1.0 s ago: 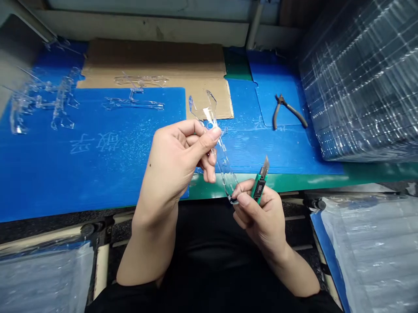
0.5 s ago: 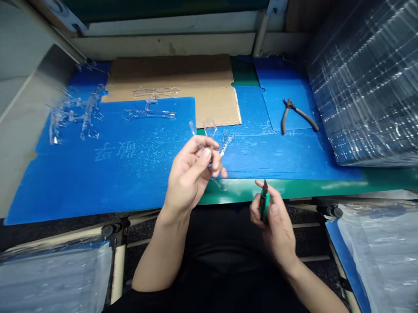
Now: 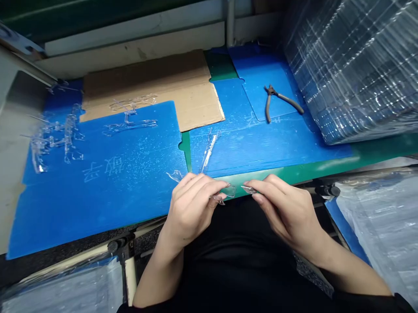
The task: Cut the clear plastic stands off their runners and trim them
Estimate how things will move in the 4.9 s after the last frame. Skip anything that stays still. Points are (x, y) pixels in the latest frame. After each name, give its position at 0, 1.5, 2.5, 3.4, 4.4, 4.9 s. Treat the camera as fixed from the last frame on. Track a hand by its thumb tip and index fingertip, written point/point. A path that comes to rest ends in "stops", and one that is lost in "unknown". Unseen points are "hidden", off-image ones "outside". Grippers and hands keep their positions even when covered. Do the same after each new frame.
clear plastic stand: (201, 187) (236, 204) (246, 211) (210, 185) (192, 188) (190, 189)
green utility knife: (256, 191) (265, 182) (262, 210) (274, 196) (254, 208) (250, 217)
left hand: (224, 192)/(228, 188) (229, 202)/(239, 202) (237, 205)/(245, 213) (175, 167)/(183, 182) (226, 209)/(219, 198) (228, 210)/(219, 201)
right hand: (256, 195)/(245, 186) (264, 190)/(251, 169) (263, 214)/(257, 186) (250, 197)/(251, 190) (256, 214)/(247, 207) (251, 224)/(244, 220)

